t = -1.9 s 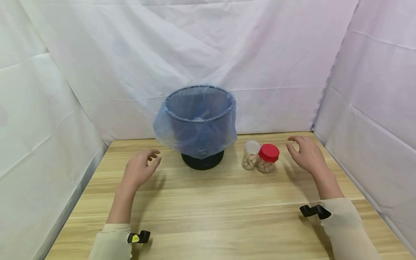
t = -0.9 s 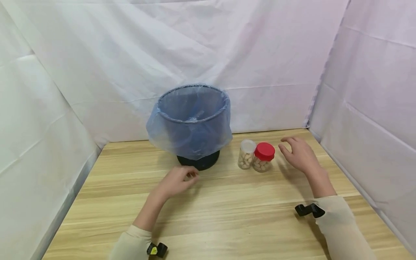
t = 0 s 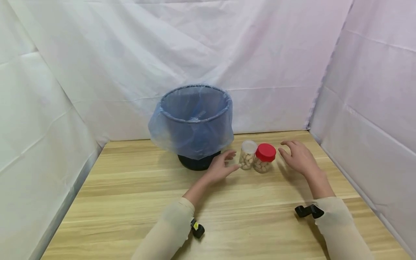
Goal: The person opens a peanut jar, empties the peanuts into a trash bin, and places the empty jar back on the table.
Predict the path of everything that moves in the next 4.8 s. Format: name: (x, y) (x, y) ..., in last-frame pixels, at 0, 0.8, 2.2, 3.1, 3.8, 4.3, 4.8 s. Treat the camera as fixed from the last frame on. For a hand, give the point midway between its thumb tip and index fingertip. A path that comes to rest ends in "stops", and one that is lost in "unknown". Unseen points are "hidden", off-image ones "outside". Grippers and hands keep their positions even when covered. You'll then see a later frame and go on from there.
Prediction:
clear plastic peanut jar: (248, 157) (248, 156) (246, 158) (237, 163) (235, 163) (236, 163) (232, 168)
translucent white jar lid: (250, 146) (250, 146) (248, 149) (241, 155) (239, 154) (242, 153) (241, 158)
left hand: (238, 158) (249, 155) (248, 160) (240, 167) (237, 166) (239, 166) (235, 172)
right hand: (281, 147) (281, 148) (282, 147) (283, 146) (276, 142) (272, 142) (268, 143)

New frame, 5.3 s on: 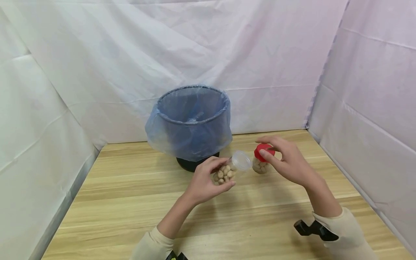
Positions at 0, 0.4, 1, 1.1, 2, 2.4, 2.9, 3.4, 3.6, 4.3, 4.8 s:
right hand: (259, 148) (250, 158) (243, 164) (241, 163) (239, 162) (240, 165) (242, 171) (240, 163) (240, 166) (242, 163) (241, 170)

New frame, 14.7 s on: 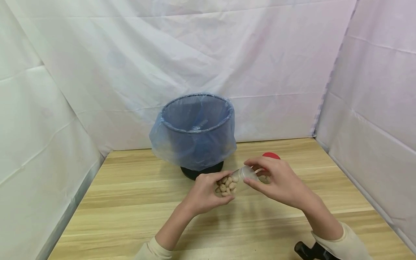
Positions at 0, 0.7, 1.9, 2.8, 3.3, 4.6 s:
translucent white jar lid: (249, 173) (249, 174) (249, 175) (250, 177) (249, 174) (255, 167)
right hand: (245, 175) (244, 174) (246, 171) (245, 179) (245, 174) (252, 168)

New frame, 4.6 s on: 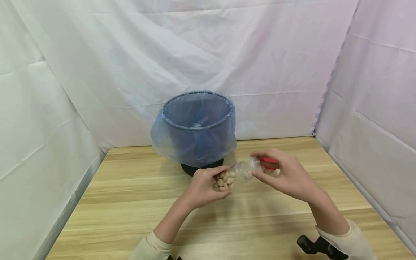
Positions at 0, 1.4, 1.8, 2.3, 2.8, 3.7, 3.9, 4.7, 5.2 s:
clear plastic peanut jar: (231, 176) (224, 171) (226, 173) (225, 173) (226, 173) (226, 173) (226, 173) (221, 170) (218, 166)
translucent white jar lid: (255, 165) (254, 169) (248, 176) (246, 180) (249, 185) (253, 189) stops
left hand: (231, 182) (224, 178) (225, 179) (225, 179) (225, 179) (226, 180) (226, 180) (221, 176) (217, 173)
right hand: (252, 165) (253, 172) (246, 179) (244, 183) (244, 187) (249, 194) (249, 194) (252, 167) (263, 155)

